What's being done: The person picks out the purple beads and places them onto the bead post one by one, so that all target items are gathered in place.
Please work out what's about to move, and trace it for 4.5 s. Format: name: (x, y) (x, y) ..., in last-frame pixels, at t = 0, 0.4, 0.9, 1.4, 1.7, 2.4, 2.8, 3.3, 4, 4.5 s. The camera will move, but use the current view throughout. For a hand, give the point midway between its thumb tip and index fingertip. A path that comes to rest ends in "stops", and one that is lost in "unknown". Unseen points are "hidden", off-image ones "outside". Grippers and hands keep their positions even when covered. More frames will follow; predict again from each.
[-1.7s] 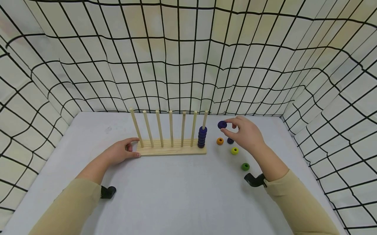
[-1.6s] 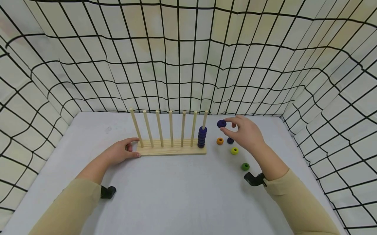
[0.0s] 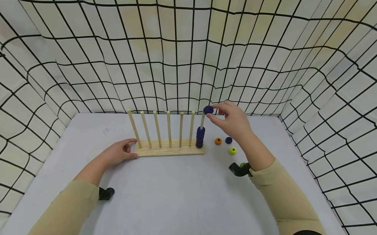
purple bead: (208, 110) (205, 110) (204, 113) (204, 113) (204, 113) (202, 126) stops
right hand: (202, 112) (199, 112) (197, 114) (197, 115) (198, 115) (198, 113) (201, 113) (206, 115) (213, 123) (220, 130)

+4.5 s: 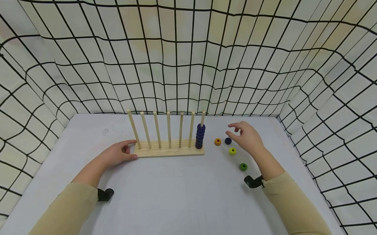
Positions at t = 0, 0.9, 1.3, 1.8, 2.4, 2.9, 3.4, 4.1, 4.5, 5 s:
purple bead: (228, 141) (228, 141) (228, 141) (228, 141) (227, 140) (228, 140) (227, 138) (226, 136) (225, 135) (222, 134)
right hand: (219, 130) (223, 136) (221, 138) (221, 140) (221, 142) (220, 142) (220, 139) (219, 137) (217, 137) (215, 136)

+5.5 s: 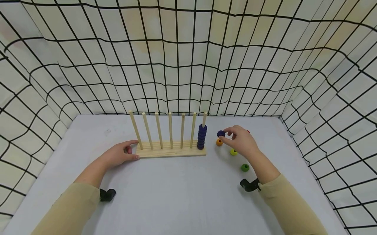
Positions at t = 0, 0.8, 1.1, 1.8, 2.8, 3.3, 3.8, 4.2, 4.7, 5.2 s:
purple bead: (221, 134) (218, 128) (217, 124) (216, 116) (208, 110) (206, 113) (206, 114) (206, 114) (204, 123) (204, 123)
right hand: (214, 135) (210, 129) (210, 126) (209, 118) (201, 112) (198, 114) stops

